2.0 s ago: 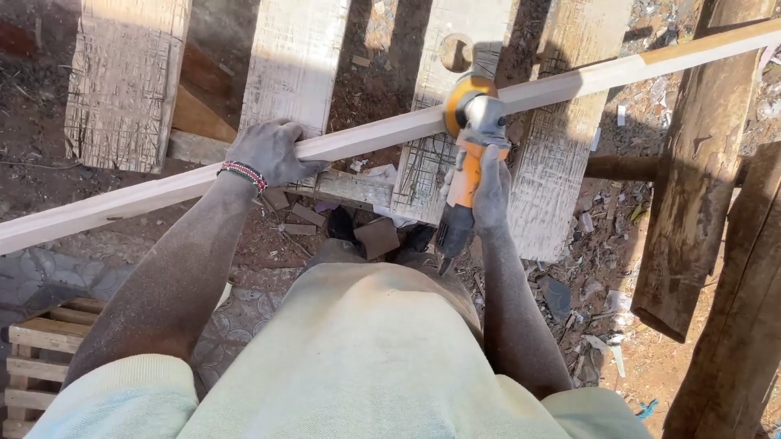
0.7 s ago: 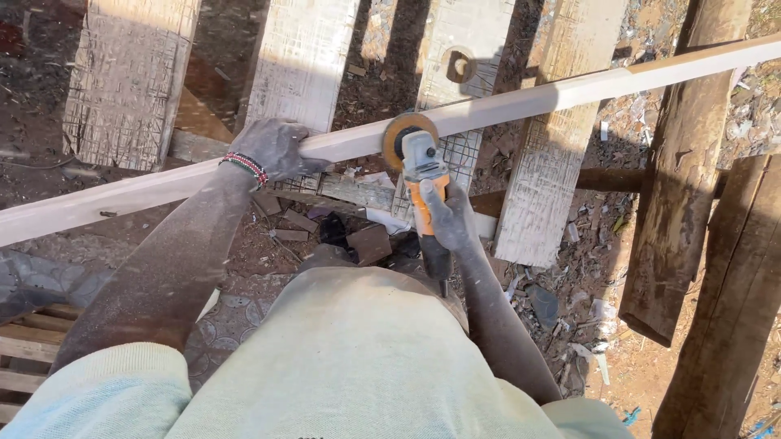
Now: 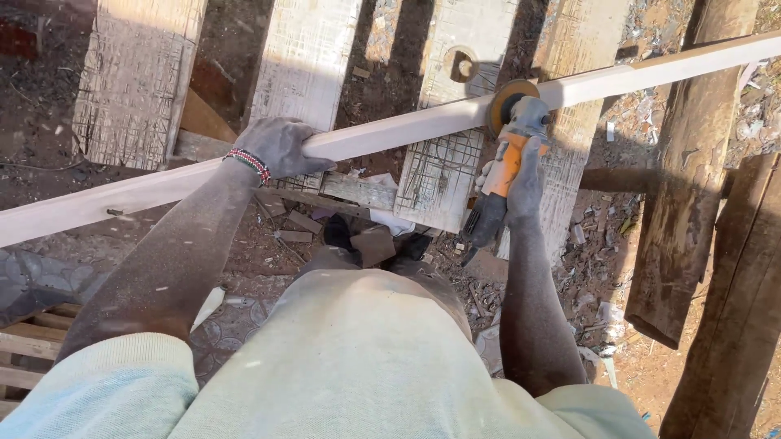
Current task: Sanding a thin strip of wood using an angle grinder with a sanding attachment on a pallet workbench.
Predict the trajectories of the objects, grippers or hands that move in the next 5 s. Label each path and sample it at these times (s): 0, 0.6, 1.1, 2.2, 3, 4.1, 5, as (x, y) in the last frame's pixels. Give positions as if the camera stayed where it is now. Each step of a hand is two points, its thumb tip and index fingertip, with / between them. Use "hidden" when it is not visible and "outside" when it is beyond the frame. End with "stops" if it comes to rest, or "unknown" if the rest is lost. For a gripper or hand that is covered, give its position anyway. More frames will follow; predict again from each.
long thin wooden strip: (366, 138) (374, 136) (379, 153) (399, 135) (420, 131) (411, 134) (408, 134)
orange angle grinder with sanding disc: (504, 168) (484, 167) (606, 195) (566, 205) (603, 147) (614, 138) (599, 148)
left hand: (327, 166)/(311, 146) (327, 169)/(309, 149) (310, 184)/(297, 171) (399, 153)/(374, 127) (396, 153)/(370, 142) stops
right hand: (533, 138)/(492, 145) (484, 135)/(483, 142) (660, 176)/(608, 172) (587, 172)/(558, 183) (631, 97)/(586, 127) (639, 88)/(594, 118) (622, 101)/(580, 130)

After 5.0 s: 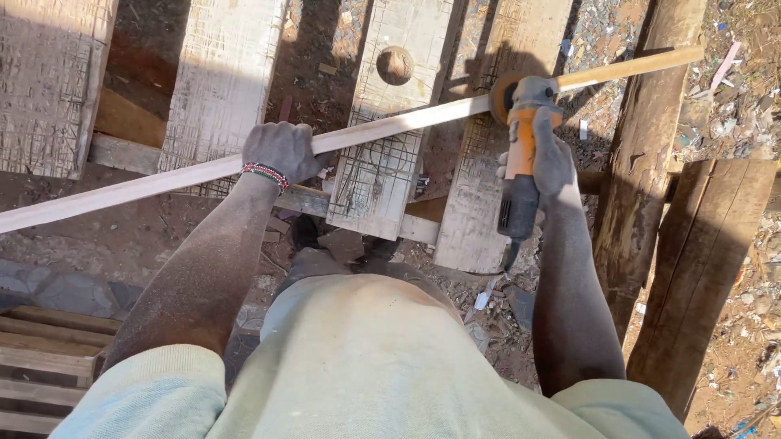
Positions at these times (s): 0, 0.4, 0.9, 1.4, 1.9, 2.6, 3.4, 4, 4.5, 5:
long thin wooden strip: (339, 139) (338, 140) (333, 139) (332, 139) (308, 145) (300, 148) (301, 148) (301, 147) (308, 143) (306, 143)
orange angle grinder with sanding disc: (522, 156) (473, 169) (464, 175) (418, 182) (447, 179) (429, 187) (412, 183) (434, 175) (382, 200) (417, 179)
left hand: (324, 158)/(301, 148) (327, 159)/(300, 147) (324, 156)/(301, 146) (312, 147)/(303, 149) (295, 169)/(276, 140) (282, 170)/(276, 154) stops
right hand: (540, 110)/(507, 137) (471, 117)/(450, 155) (462, 130)/(445, 160) (416, 146)/(410, 166) (456, 139)/(434, 160) (431, 147)/(422, 164) (400, 143)/(404, 158) (436, 130)/(424, 151) (365, 173)/(373, 182) (424, 133)/(406, 160)

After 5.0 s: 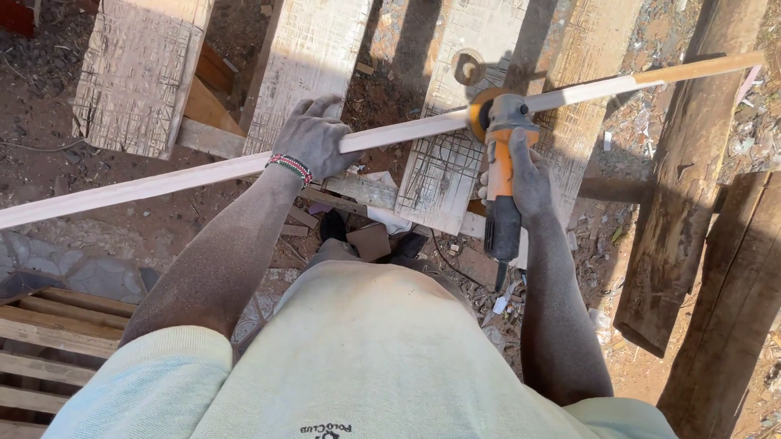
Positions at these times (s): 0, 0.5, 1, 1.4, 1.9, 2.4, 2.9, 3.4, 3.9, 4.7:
long thin wooden strip: (378, 137) (382, 136) (379, 136) (375, 138) (371, 139) (383, 135) (363, 137) (390, 147) (385, 156) (445, 116)
orange angle grinder with sanding disc: (503, 173) (452, 189) (469, 179) (474, 178) (435, 191) (550, 197) (569, 313) (565, 302) (558, 296) (682, 239)
left hand: (358, 158)/(348, 140) (359, 156)/(348, 140) (361, 158)/(349, 141) (360, 158)/(350, 138) (356, 159)/(350, 140) (367, 139)/(352, 131) (475, 121)/(418, 108) (415, 146)/(372, 130) (378, 169)/(399, 143) (497, 130)/(463, 107)
right hand: (518, 129)/(490, 155) (448, 154)/(437, 173) (458, 137)/(448, 165) (468, 139)/(456, 154) (430, 162)/(427, 172) (582, 164)/(542, 179) (609, 296)/(560, 290) (607, 292)/(563, 283) (573, 274)/(555, 267) (698, 209)/(669, 207)

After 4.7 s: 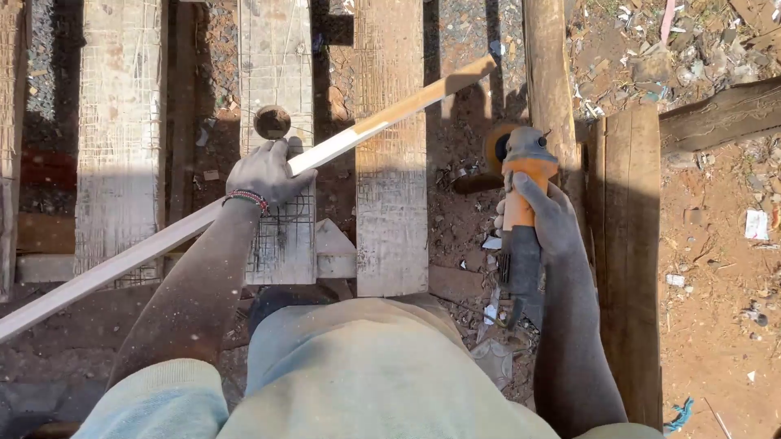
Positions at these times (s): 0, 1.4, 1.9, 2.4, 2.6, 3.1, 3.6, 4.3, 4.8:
long thin wooden strip: (262, 180) (286, 186) (288, 189) (290, 186) (291, 186) stops
orange angle grinder with sanding disc: (521, 207) (460, 130) (455, 123) (425, 148) (494, 100) (399, 162) (440, 142) (490, 113) (420, 159)
right hand: (509, 176)/(506, 178) (437, 106)/(439, 126) (432, 91)/(433, 118) (400, 130)/(407, 148) (487, 70)/(473, 93) (375, 148)/(386, 154) (415, 123)/(421, 140) (461, 101)/(460, 112) (395, 157)/(401, 166)

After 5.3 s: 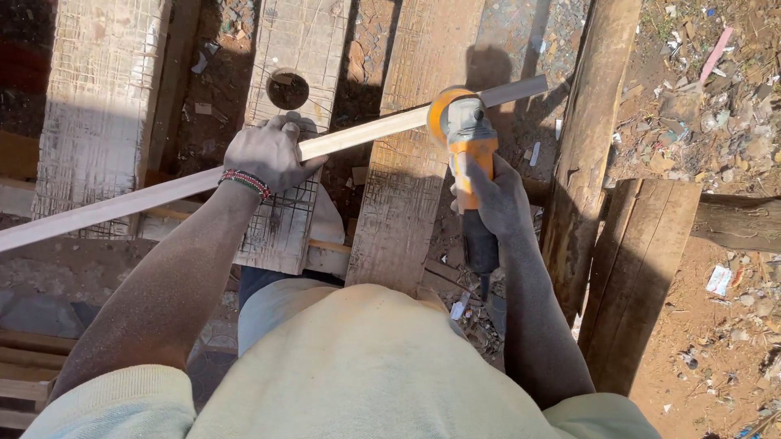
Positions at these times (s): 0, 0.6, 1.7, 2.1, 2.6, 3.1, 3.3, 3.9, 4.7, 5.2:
orange angle grinder with sanding disc: (471, 174) (508, 170) (561, 141) (543, 146) (420, 173) (548, 148) (559, 160) (528, 145) (464, 164) (568, 129)
right hand: (460, 159)/(458, 162) (503, 145)/(498, 149) (566, 103)/(548, 123) (558, 109)/(524, 129) (400, 153)/(405, 170) (562, 114)/(528, 130) (578, 130)/(542, 138) (544, 122)/(517, 130) (449, 153)/(450, 166) (597, 103)/(559, 107)

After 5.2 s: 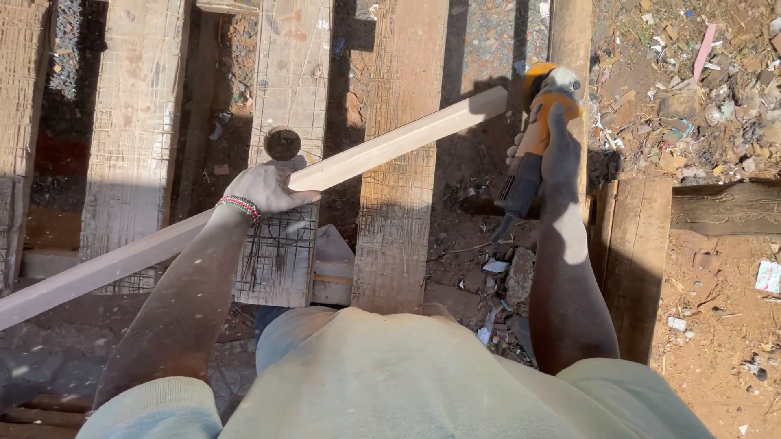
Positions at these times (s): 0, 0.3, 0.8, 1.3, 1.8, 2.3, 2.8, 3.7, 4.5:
long thin wooden strip: (281, 189) (277, 199) (274, 196) (280, 201) (250, 215) (244, 215) (288, 196) (323, 186) (312, 192)
orange angle grinder with sanding disc: (537, 137) (537, 171) (518, 263) (521, 202) (432, 120) (429, 122) (470, 135) (508, 157) (369, 222)
left hand: (318, 197)/(294, 188) (343, 187)/(310, 174) (431, 134)/(398, 124) (415, 155)/(398, 138) (378, 165)/(356, 152) (186, 258)/(144, 240) (246, 228)/(214, 219) (314, 200)/(279, 201) (316, 209)/(280, 197)
right hand: (556, 109)/(527, 118) (560, 150)/(527, 157) (530, 246)/(508, 248) (514, 189)/(515, 171) (423, 111)/(425, 102) (421, 118)/(424, 98) (460, 131)/(467, 104) (509, 121)/(489, 138) (345, 207)/(360, 207)

